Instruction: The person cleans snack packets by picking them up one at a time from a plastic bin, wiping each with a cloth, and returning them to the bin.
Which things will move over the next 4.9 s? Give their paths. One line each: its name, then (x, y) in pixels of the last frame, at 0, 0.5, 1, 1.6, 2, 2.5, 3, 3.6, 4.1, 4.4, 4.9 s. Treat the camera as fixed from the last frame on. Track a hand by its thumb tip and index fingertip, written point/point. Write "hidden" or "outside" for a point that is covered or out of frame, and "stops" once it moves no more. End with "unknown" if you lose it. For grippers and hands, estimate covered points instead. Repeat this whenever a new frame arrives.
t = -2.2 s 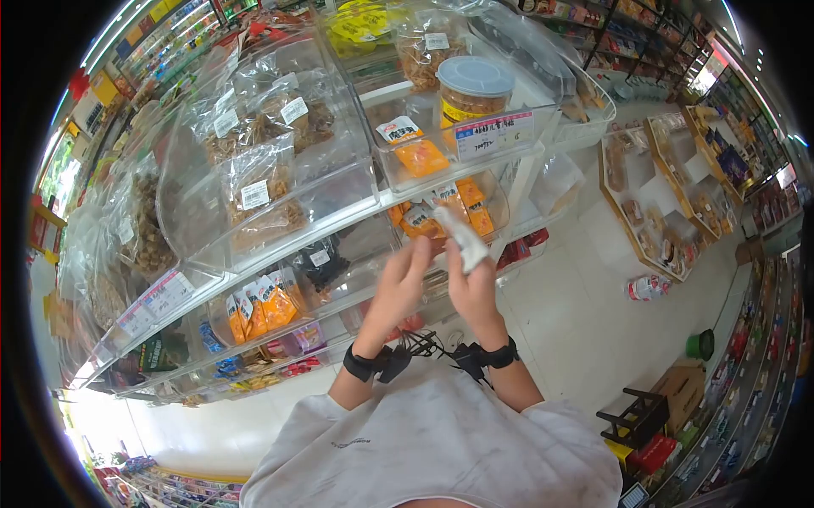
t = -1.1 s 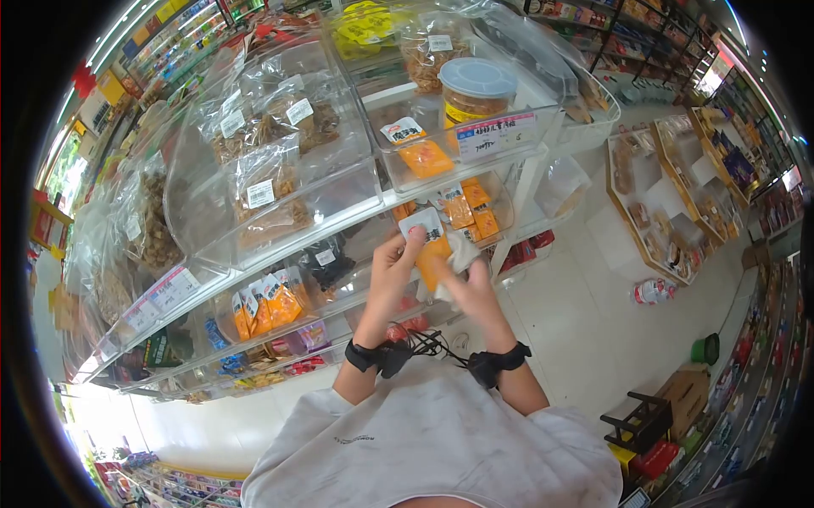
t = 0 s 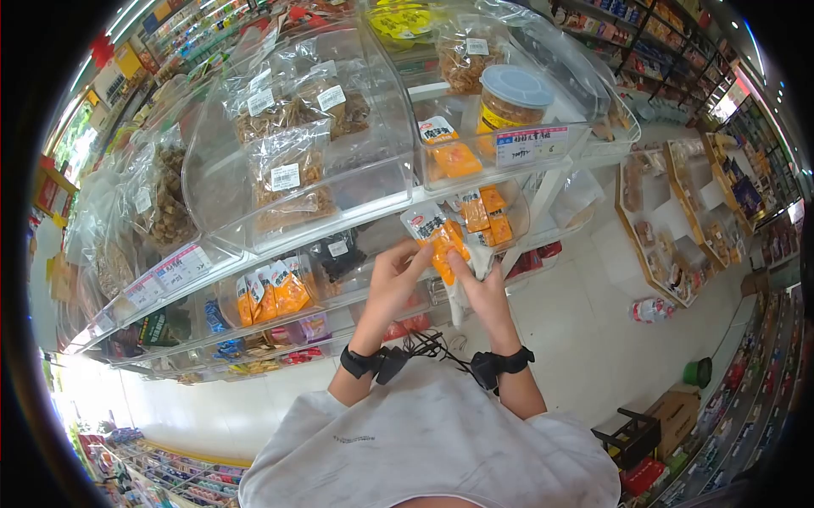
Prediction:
white cloth: (468, 273) (456, 256) (375, 296) (401, 275) (448, 270) (532, 268) (567, 274) (551, 260) (521, 260) (506, 248) (484, 237)
orange and white snack packet: (439, 239) (427, 259) (352, 261) (268, 285) hidden hidden hidden hidden hidden hidden hidden
orange and white snack packet: hidden hidden hidden hidden hidden hidden hidden (471, 191) (519, 233) (488, 254) (477, 286)
left hand: (430, 248)/(435, 254) (417, 267)/(419, 271) (342, 263)/(346, 264) (286, 284)/(277, 283) (296, 252)/(295, 257) (480, 222)/(476, 208) (485, 223)/(474, 206) (482, 213)/(479, 205) (498, 259)/(496, 257) (487, 283)/(483, 283) (474, 290)/(461, 294)
right hand: (452, 256)/(453, 247) (469, 240)/(440, 232) (362, 275)/(363, 268) (400, 255)/(398, 253) (453, 251)/(445, 248) (562, 253)/(547, 245) (597, 272)/(580, 259) (577, 260)/(558, 250) (527, 242)/(515, 231) (517, 234)/(499, 235) (481, 248)/(477, 234)

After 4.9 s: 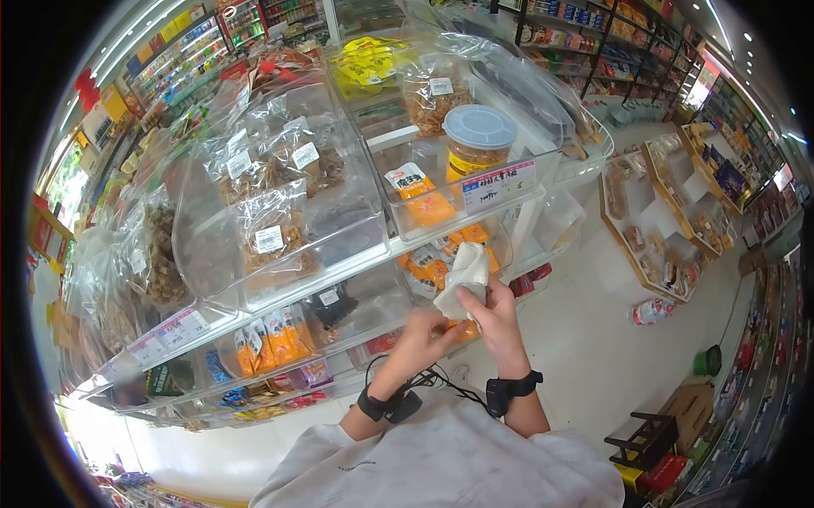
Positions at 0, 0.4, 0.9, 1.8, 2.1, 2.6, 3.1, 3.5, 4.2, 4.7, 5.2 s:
white cloth: (464, 278) (475, 273) (468, 267) (453, 309) (454, 290) (464, 284) (466, 302) (477, 281) (420, 304) (463, 295) (437, 322)
orange and white snack packet: (463, 325) (458, 324) (456, 325) (432, 303) (420, 294) (416, 294) (430, 294) (437, 277) (434, 285) (433, 290) (422, 323)
left hand: (461, 328)/(449, 333) (464, 332)/(462, 333) (459, 326)/(455, 328) (417, 293)/(421, 296) (413, 293)/(415, 289) (425, 296)/(414, 297) (402, 308)/(407, 292) (420, 306)/(412, 267) (391, 273)/(407, 278) (416, 278)/(426, 283) (434, 288)/(429, 279)
right hand: (461, 289)/(458, 276) (473, 280)/(462, 279) (468, 276)/(457, 275) (440, 308)/(437, 302) (449, 297)/(443, 288) (453, 279)/(452, 266) (487, 269)/(465, 265) (459, 284)/(461, 267) (417, 314)/(409, 275) (437, 311)/(438, 289) (427, 334)/(437, 316)

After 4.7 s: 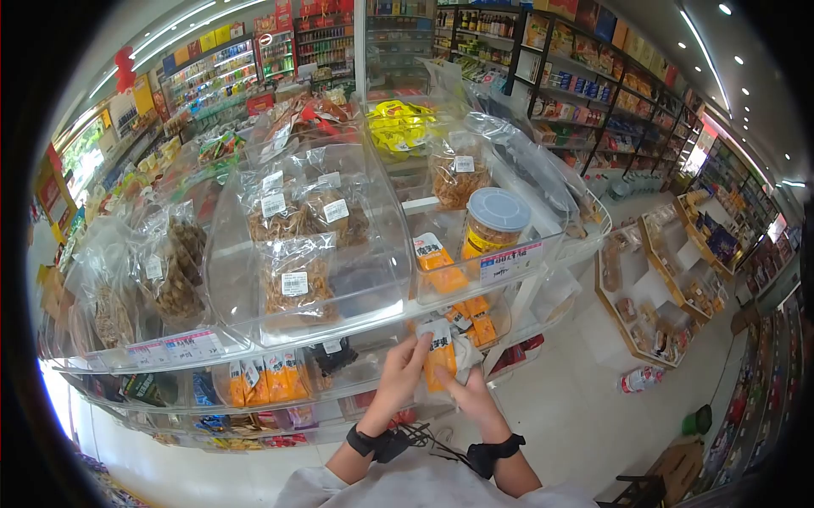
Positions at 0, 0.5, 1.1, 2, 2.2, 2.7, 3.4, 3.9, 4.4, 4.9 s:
white cloth: (466, 357) (438, 380) (401, 366) (389, 346) (393, 352) (439, 360) (537, 360) (569, 361) (538, 331) (450, 341)
orange and white snack packet: (439, 351) (426, 379) (410, 412) (351, 378) (272, 380) (251, 372) hidden hidden hidden hidden
orange and white snack packet: hidden hidden hidden hidden hidden hidden hidden (461, 332) (489, 349) (439, 368)
left hand: (427, 338)/(433, 344) (441, 348)/(434, 340) (381, 342)/(400, 332) (348, 372)/(346, 359) (277, 367)/(274, 358) (264, 366)/(254, 360) (456, 337)/(459, 331) (464, 342)/(456, 333) (484, 342)/(480, 332) (434, 335)/(432, 331)
right hand: (441, 369)/(442, 350) (428, 390)/(439, 374) (400, 376)/(393, 345) (387, 342)/(385, 335) (397, 342)/(400, 334) (446, 346)/(455, 333) (548, 351)/(547, 341) (577, 356)/(573, 347) (530, 334)/(530, 314) (444, 353)/(440, 344)

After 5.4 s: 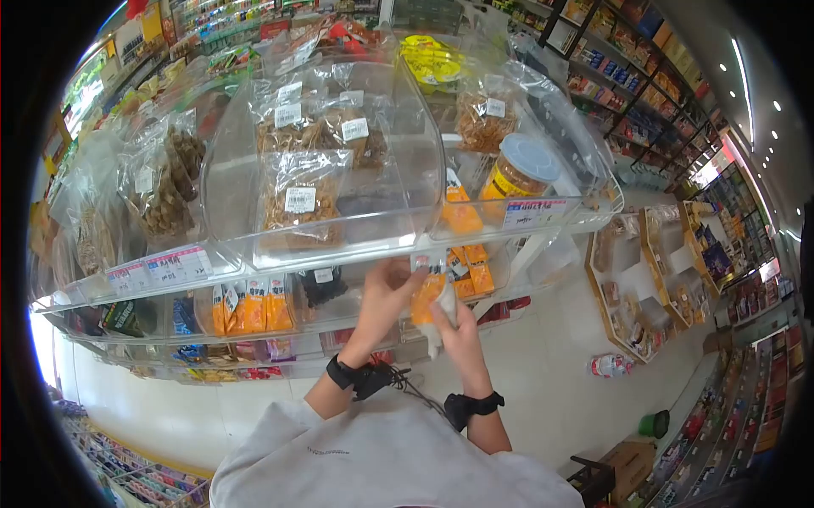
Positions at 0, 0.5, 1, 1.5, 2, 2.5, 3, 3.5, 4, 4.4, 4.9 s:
white cloth: (443, 309) (469, 282) (440, 276) (483, 298) (479, 303) (469, 312) (474, 306) (488, 299) (498, 292) (381, 340) (371, 307)
orange and white snack packet: (426, 290) (445, 311) (451, 309) (456, 306) (453, 298) (433, 301) (437, 306) (459, 286) (435, 304) (355, 288) (209, 308)
left hand: (421, 270)/(419, 270) (445, 294)/(434, 275) (444, 278)/(433, 302) (454, 279)/(450, 280) (446, 269)/(436, 293) (429, 266)/(418, 287) (436, 271)/(426, 289) (458, 290)/(447, 268) (435, 293)/(438, 289) (334, 275)/(343, 270) (224, 292)/(218, 287)
right hand: (432, 307)/(428, 296) (467, 288)/(461, 280) (437, 293)/(436, 275) (471, 301)/(459, 292) (496, 294)/(474, 293) (493, 299)/(468, 288) (456, 321)/(457, 297) (462, 309)/(473, 287) (479, 298)/(483, 278) (394, 347)/(370, 321) (367, 313)/(362, 295)

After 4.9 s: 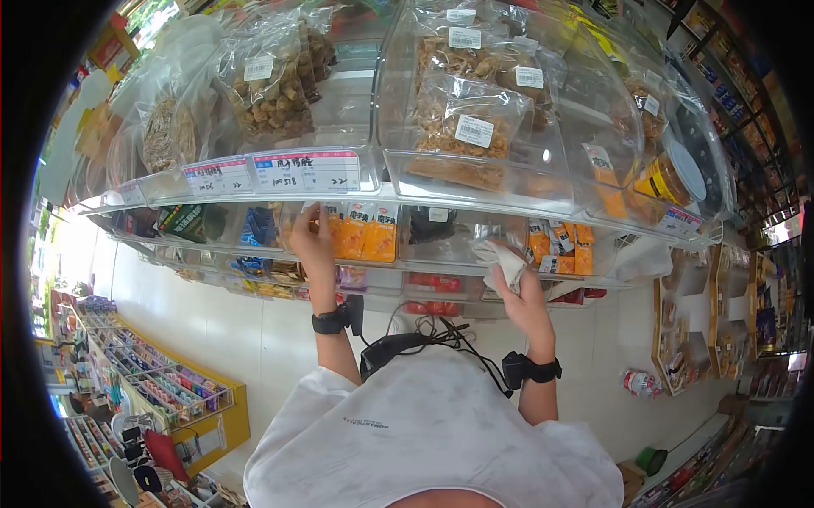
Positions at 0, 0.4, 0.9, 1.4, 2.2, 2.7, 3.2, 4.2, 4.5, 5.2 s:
white cloth: (501, 264) (558, 283) (604, 303) (623, 313) (643, 328) (635, 293) (582, 285) (609, 293) (617, 298) (586, 272)
orange and white snack packet: hidden hidden hidden hidden (558, 255) (599, 288) (569, 263) (594, 292) (593, 300) (578, 300)
left hand: (325, 210)/(317, 204) (429, 220)/(423, 222) (670, 438)/(689, 439) (672, 426)/(700, 444) (552, 261)/(552, 254) (598, 273)/(601, 261) (570, 252)/(564, 238) (587, 304)/(583, 298) (586, 310)/(580, 300) (591, 270)/(581, 254)
right hand: (496, 269)/(493, 249) (555, 287)/(553, 271) (602, 307)/(599, 294) (624, 314)/(617, 303) (647, 329)/(638, 318) (633, 300)/(630, 280) (570, 281)/(565, 268) (610, 288)/(605, 276) (631, 289)/(622, 275) (580, 287)/(579, 266)

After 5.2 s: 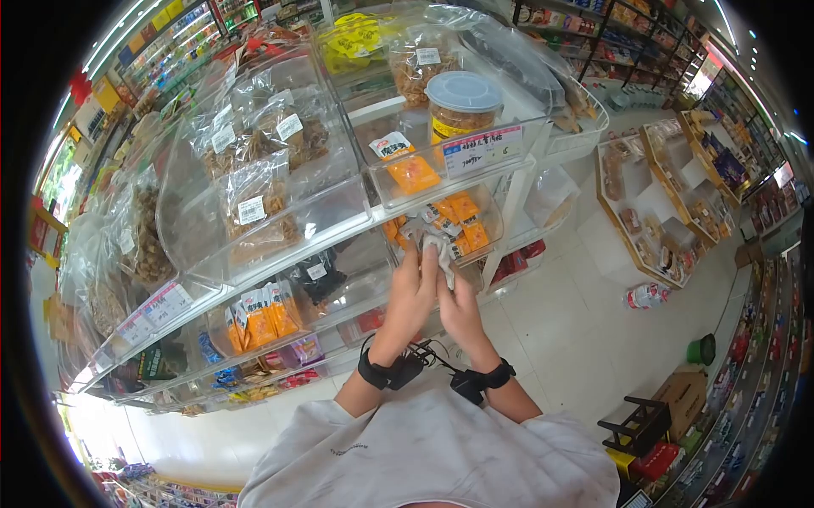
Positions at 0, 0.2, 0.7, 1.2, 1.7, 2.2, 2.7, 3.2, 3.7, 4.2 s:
white cloth: (439, 254) (439, 258) (451, 256) (460, 255) (449, 268) (456, 268) (467, 260) (438, 277) (446, 258) (359, 293)
orange and white snack packet: (449, 284) (445, 286) (435, 292) (438, 278) (425, 262) (424, 252) (434, 249) (417, 243) (349, 269) (331, 294)
left hand: (432, 252)/(426, 240) (430, 255)/(432, 254) (442, 276)/(440, 280) (434, 270)/(431, 270) (421, 249)/(420, 256) (419, 245)/(420, 247) (435, 254)/(434, 245) (425, 255)/(421, 248) (342, 260)/(356, 265) (325, 293)/(336, 296)
right hand: (436, 272)/(432, 252) (437, 267)/(438, 240) (453, 252)/(442, 255) (452, 253)/(452, 241) (443, 264)/(435, 261) (449, 262)/(439, 259) (454, 260)/(455, 255) (440, 282)/(441, 264) (435, 256)/(433, 258) (343, 293)/(346, 287)

